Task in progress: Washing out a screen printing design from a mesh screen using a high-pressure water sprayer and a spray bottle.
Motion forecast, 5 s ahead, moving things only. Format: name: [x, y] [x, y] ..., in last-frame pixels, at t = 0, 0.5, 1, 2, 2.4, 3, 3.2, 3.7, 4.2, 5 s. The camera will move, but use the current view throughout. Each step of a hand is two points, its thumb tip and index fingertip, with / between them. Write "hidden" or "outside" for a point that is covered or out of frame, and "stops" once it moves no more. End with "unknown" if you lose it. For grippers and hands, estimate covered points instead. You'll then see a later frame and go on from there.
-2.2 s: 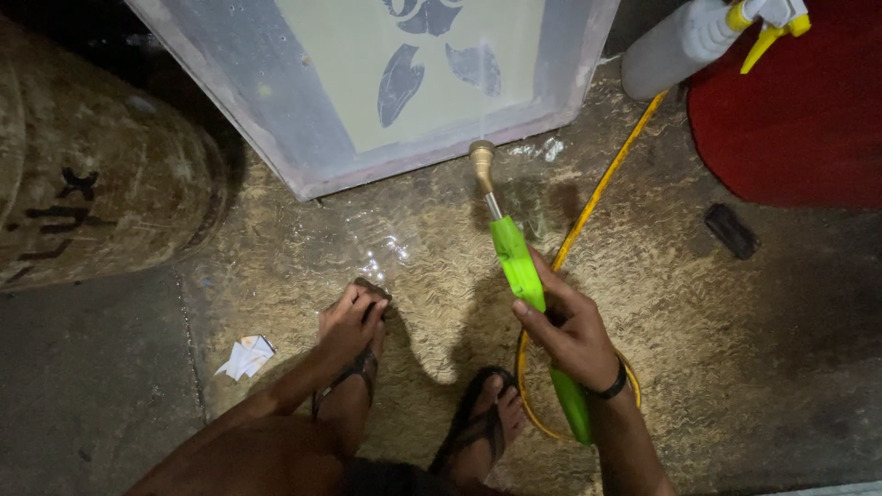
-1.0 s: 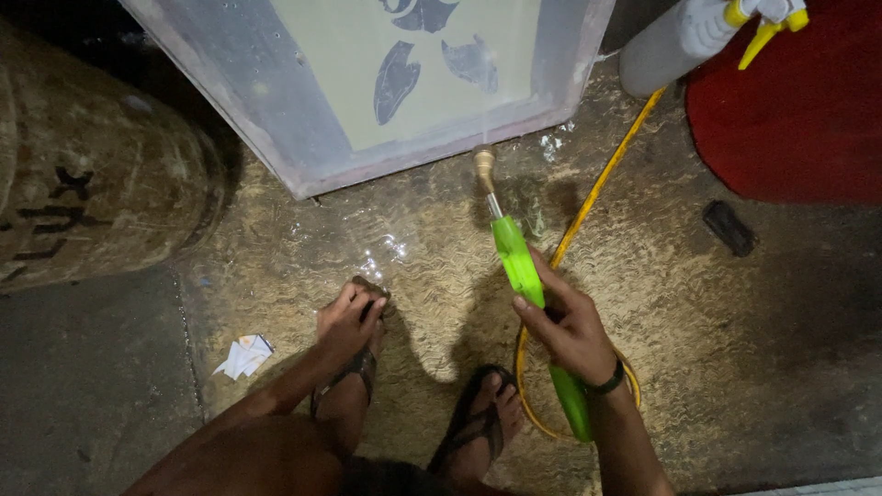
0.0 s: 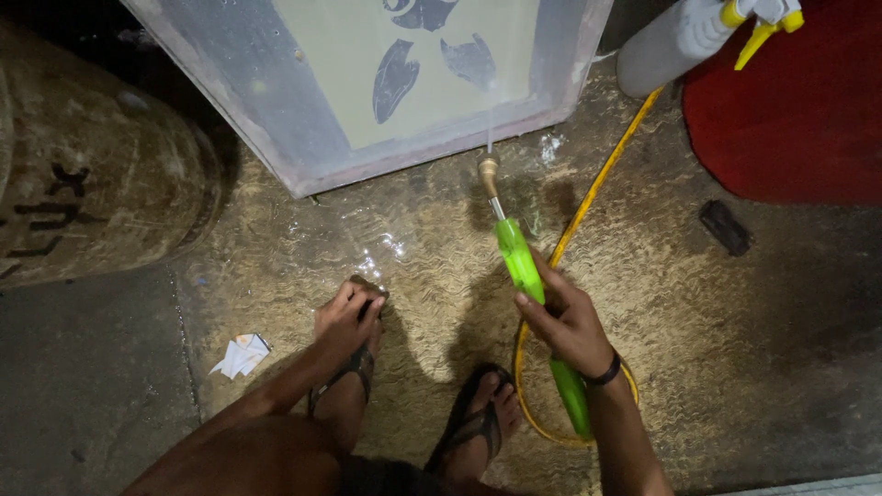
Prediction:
green-handled water spray gun: [528, 284] [514, 292] [511, 293] [510, 301] [513, 309] [739, 316] [772, 308] [802, 301] [734, 266] [734, 266]
white spray bottle with yellow trigger: [678, 40] [678, 40] [678, 40] [678, 40] [678, 40] [678, 40] [678, 40] [678, 40] [642, 95] [601, 196]
left hand: [383, 300]/[374, 304] [378, 303]/[378, 302] [377, 303]/[373, 300] [376, 304]/[375, 304] [376, 304]/[371, 304] [380, 297]/[368, 296] [389, 301]/[377, 302] [384, 288]/[378, 280] [431, 322]/[429, 292] [584, 228]/[590, 170]
right hand: [523, 297]/[526, 245] [508, 316]/[512, 259] [504, 326]/[517, 250] [502, 339]/[507, 263] [506, 345]/[506, 275] [710, 315]/[710, 307] [752, 306]/[753, 284] [753, 271]/[798, 246] [685, 69]/[682, 95] [631, 196]/[685, 173]

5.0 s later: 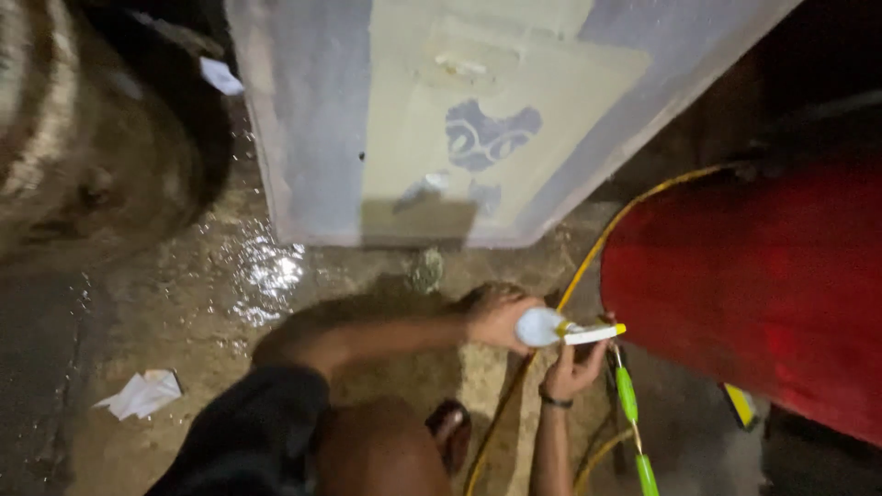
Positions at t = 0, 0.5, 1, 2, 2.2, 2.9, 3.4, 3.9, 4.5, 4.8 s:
white spray bottle with yellow trigger: [543, 327] [477, 279] [456, 273] [446, 278] [443, 277] [444, 278] [442, 279] stops
left hand: [529, 353]/[544, 308] [478, 363]/[475, 228] [458, 333]/[465, 256] [435, 337]/[452, 253] [429, 339]/[446, 255] [426, 342]/[446, 256] [431, 349]/[450, 267] [435, 353]/[454, 270] [428, 345]/[449, 265] [421, 343]/[443, 257]
right hand: [567, 337]/[609, 334] [497, 226]/[497, 210] [439, 177]/[453, 176] [432, 183]/[438, 200] [431, 183]/[443, 190] [430, 181]/[444, 190] [420, 182]/[434, 196] [426, 183]/[438, 202] [419, 183]/[441, 198] [429, 207]/[452, 183]

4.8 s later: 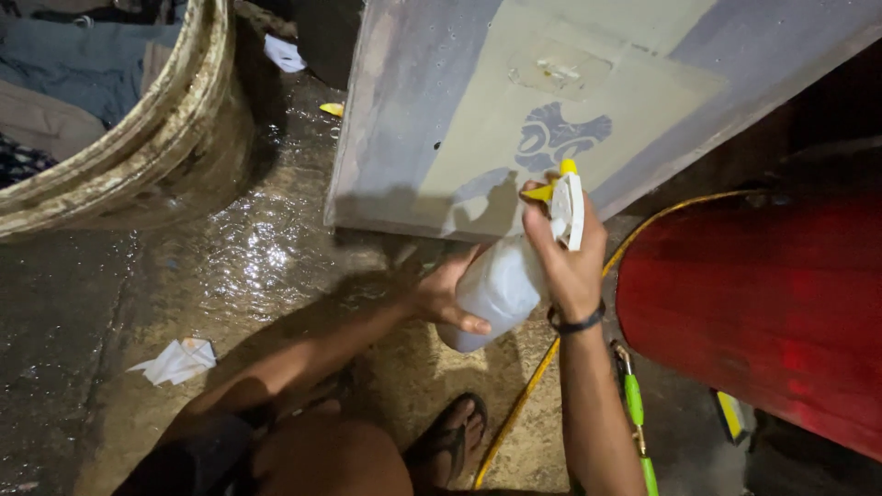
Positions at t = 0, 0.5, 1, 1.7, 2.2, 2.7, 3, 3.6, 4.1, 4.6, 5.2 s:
white spray bottle with yellow trigger: [506, 282] [511, 270] [508, 255] [508, 261] [510, 261] [512, 266] [512, 269] [512, 271] stops
left hand: [488, 337]/[511, 254] [575, 299]/[531, 172] [577, 188]/[548, 193] [581, 201]/[555, 186] [584, 195]/[561, 201] [592, 203]/[567, 203] [591, 208]/[566, 206] [588, 208]/[569, 208] [594, 214]/[570, 210] [581, 208]/[560, 207] [582, 212]/[561, 200]
right hand: [524, 205]/[541, 183] [462, 320]/[521, 250] [456, 295]/[517, 225] [454, 302]/[508, 235] [454, 298]/[508, 235] [452, 299]/[510, 239] [454, 302]/[508, 242] [450, 303]/[511, 237] [447, 306]/[508, 244] stops

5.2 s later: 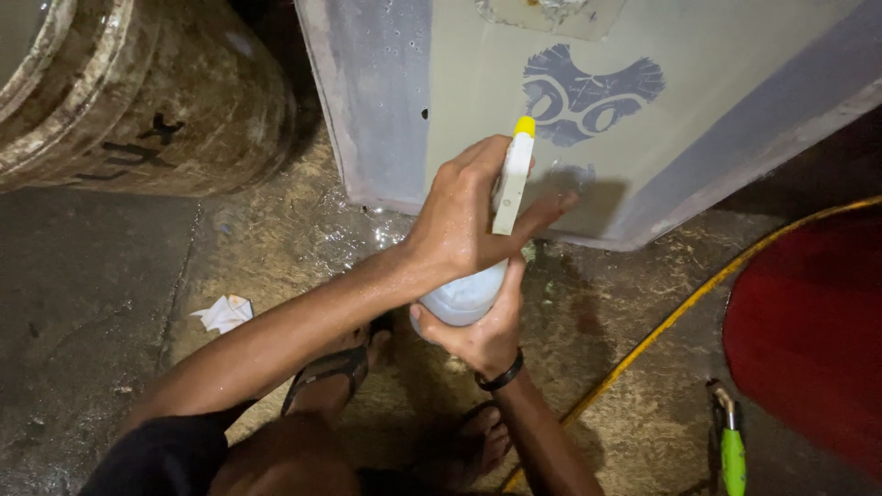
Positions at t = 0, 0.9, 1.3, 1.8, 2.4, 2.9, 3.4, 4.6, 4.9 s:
white spray bottle with yellow trigger: [466, 277] [465, 278] [465, 280] [465, 279] [467, 279] [467, 282] [486, 300] [465, 339] [462, 346]
left hand: [556, 201]/[528, 183] [551, 203]/[530, 196] [560, 205]/[534, 200] [558, 210]/[532, 193] [561, 208]/[534, 197] [570, 215]/[524, 186] [484, 365]/[518, 200] [481, 367]/[475, 337] [469, 374]/[489, 332]
right hand: [418, 308]/[494, 241] [414, 307]/[497, 236] [417, 309]/[493, 239] [416, 307]/[498, 237] [419, 308]/[494, 242] [418, 307]/[495, 244] [433, 338]/[492, 280] [456, 320]/[478, 319] [458, 312]/[475, 316]

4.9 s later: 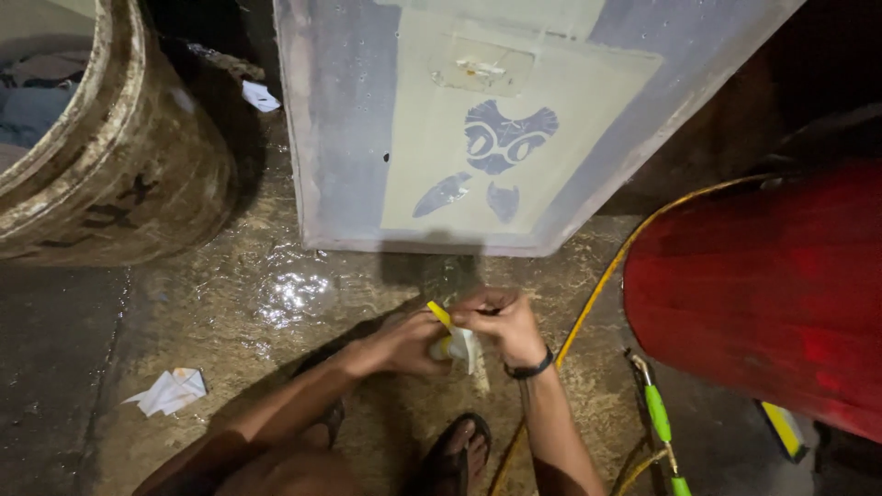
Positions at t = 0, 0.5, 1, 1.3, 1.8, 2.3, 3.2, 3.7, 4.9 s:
white spray bottle with yellow trigger: [449, 343] [436, 338] [462, 330] [469, 293] [429, 266] [421, 267] [409, 263] [425, 267] [418, 267]
left hand: [455, 372]/[463, 333] [458, 371]/[458, 328] [481, 337]/[500, 309] [450, 285]/[457, 285] [411, 238]/[455, 253] [410, 248]/[458, 264] [400, 235]/[451, 239] [425, 244]/[456, 238] [420, 245]/[461, 251]
right hand: [449, 305]/[460, 309] [447, 306]/[451, 290] [457, 281]/[467, 248] [453, 194]/[465, 175] [428, 159]/[447, 164] [427, 162]/[434, 188] [422, 160]/[427, 185] [424, 166]/[430, 196] [426, 167]/[434, 185]

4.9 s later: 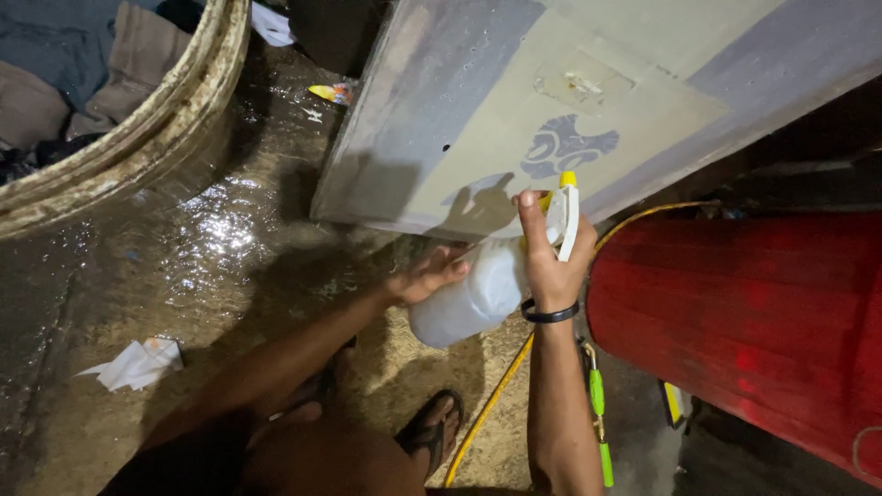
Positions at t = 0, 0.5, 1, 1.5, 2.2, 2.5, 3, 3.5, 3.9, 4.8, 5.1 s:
left hand: [490, 266]/[509, 266] [492, 260]/[507, 272] [496, 264]/[508, 275] [492, 264]/[505, 280] [478, 262]/[489, 268] [488, 262]/[501, 273] [475, 264]/[488, 271] [480, 271]/[501, 265] [489, 270]/[492, 274] [496, 286]/[506, 282] [495, 286]/[496, 293]
right hand: [521, 194]/[517, 209] [518, 196]/[518, 208] [520, 196]/[515, 223] [519, 197]/[516, 222] [518, 197]/[511, 222] [520, 193]/[517, 212] [521, 193]/[515, 216] [520, 198]/[519, 219] [532, 208]/[531, 221] [531, 210]/[528, 230] [527, 214]/[528, 231]

